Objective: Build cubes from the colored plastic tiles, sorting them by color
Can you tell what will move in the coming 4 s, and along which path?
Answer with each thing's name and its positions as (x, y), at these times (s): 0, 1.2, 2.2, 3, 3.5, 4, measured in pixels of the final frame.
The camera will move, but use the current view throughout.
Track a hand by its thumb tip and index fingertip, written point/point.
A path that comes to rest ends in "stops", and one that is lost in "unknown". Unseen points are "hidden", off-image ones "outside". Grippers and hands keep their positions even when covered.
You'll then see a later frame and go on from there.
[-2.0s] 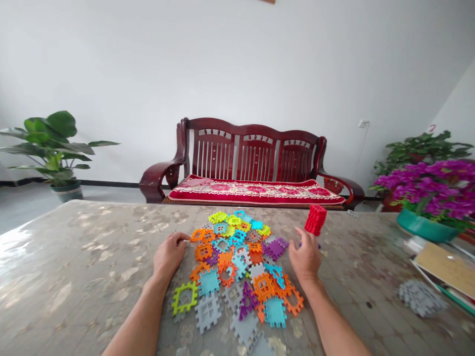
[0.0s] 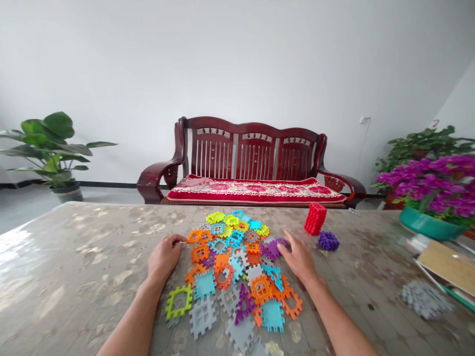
purple square tile: (280, 243) (296, 244) (283, 247) (292, 243) stops
purple square tile: (274, 249) (274, 249) (274, 249) (292, 246) (290, 247) (287, 248)
right hand: (281, 244)/(283, 232) (299, 246)/(303, 233) (284, 250)/(293, 228) (291, 246)/(298, 229) (280, 248)/(277, 240) (287, 245)/(285, 235)

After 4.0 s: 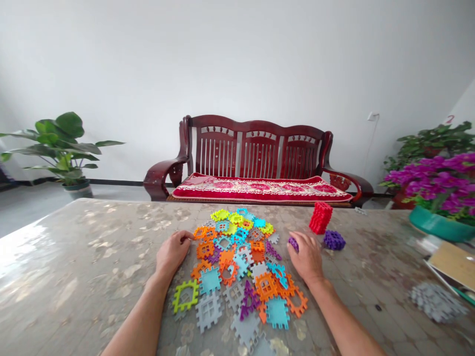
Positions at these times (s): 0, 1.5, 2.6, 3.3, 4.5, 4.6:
purple window tile: (215, 256) (215, 256) (212, 257) (249, 228) (285, 248) (285, 248)
right hand: (291, 244)/(289, 234) (210, 262)/(213, 262) (209, 266)/(208, 254) (255, 219)/(249, 221) (297, 243)/(298, 236) (297, 245)/(298, 235)

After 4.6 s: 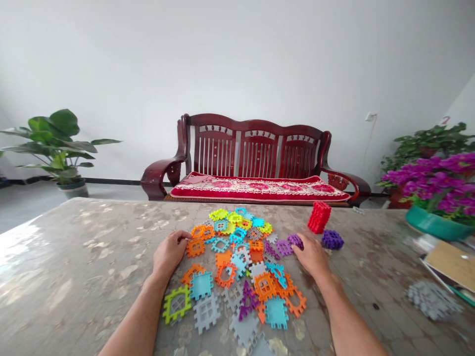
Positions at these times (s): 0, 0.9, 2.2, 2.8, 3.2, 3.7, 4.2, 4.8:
purple square tile: (295, 240) (283, 245) (295, 238) (296, 238) (296, 238) (296, 238) hidden hidden
purple window tile: (284, 247) (284, 247) (295, 242) (295, 242) hidden hidden hidden hidden
purple triangle tile: (270, 250) (270, 250) (270, 250) (271, 249) (280, 236) (299, 233) (296, 236) (296, 236)
right hand: (295, 244)/(296, 235) (284, 250)/(288, 232) (296, 239)/(302, 230) (279, 258)/(271, 248) (288, 243)/(282, 235) (305, 238)/(302, 233) (305, 238)/(302, 235) (263, 259)/(260, 260)

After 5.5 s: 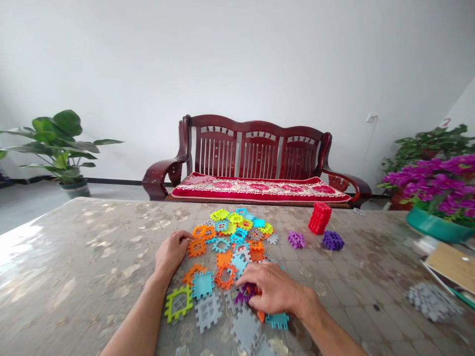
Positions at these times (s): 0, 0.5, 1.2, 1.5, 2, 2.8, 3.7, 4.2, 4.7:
purple triangle tile: (246, 293) (288, 240) (285, 250) (283, 249) (285, 243) (298, 234) (298, 236) (296, 237) (304, 236)
right hand: (255, 300)/(236, 291) (284, 244)/(284, 233) (292, 254)/(287, 250) (290, 253)/(285, 250) (290, 248)/(286, 239) (308, 232)/(306, 227) (293, 239)/(305, 224) (293, 240)/(303, 224) (304, 239)/(312, 229)

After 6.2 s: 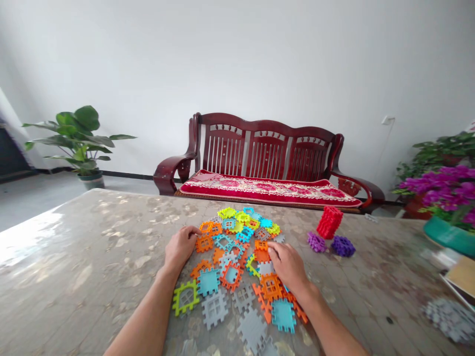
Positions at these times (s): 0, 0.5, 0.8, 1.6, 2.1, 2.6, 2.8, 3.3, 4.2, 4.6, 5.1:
pile of mixed colored tiles: (243, 267) (243, 267) (242, 266) (241, 267) (238, 264) (235, 262) stops
orange square frame tile: (303, 305) (303, 305) (303, 305) (303, 305) (302, 301) hidden hidden hidden (288, 273) stops
left hand: (193, 236)/(199, 235) (197, 232)/(202, 228) (206, 233)/(209, 224) (210, 236)/(215, 228) (211, 236)/(215, 228) (211, 238)/(215, 227) (211, 237)/(215, 227) (210, 237)/(214, 227) (210, 240)/(212, 237) (204, 241)/(208, 230) (201, 239)/(206, 227)
right hand: (271, 250)/(264, 243) (276, 225)/(275, 218) (263, 220)/(260, 222) (268, 254)/(267, 237) outside/(246, 310) (281, 267)/(285, 248) (277, 256)/(276, 244) (291, 250)/(287, 242) (293, 243)/(283, 243) stops

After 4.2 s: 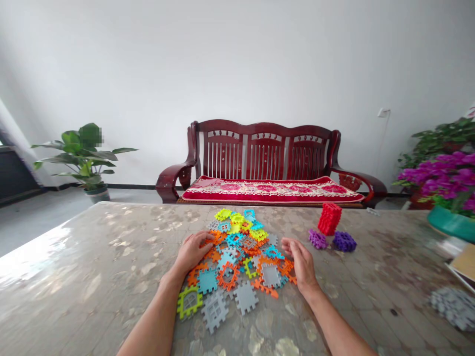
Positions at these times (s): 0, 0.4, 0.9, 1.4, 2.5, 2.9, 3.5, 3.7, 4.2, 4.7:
orange square frame tile: (289, 271) (289, 271) (289, 271) (289, 271) (289, 271) (289, 271) (289, 271) (289, 271) (291, 279) (293, 287)
left hand: (212, 244)/(214, 241) (206, 245)/(210, 234) (203, 243)/(208, 231) (202, 242)/(209, 233) (223, 271)/(237, 255) (224, 265)/(233, 250) (220, 235)/(217, 230) (213, 230)/(210, 226) (207, 234)/(208, 228) (202, 236)/(204, 232)
right hand: (292, 241)/(284, 241) (291, 241)/(282, 242) (290, 242)/(282, 244) (291, 242)/(283, 243) (266, 277)/(267, 242) (270, 267)/(269, 246) (275, 256)/(277, 246) (272, 250)/(275, 239) (243, 235)/(243, 223) (299, 305)/(282, 271)

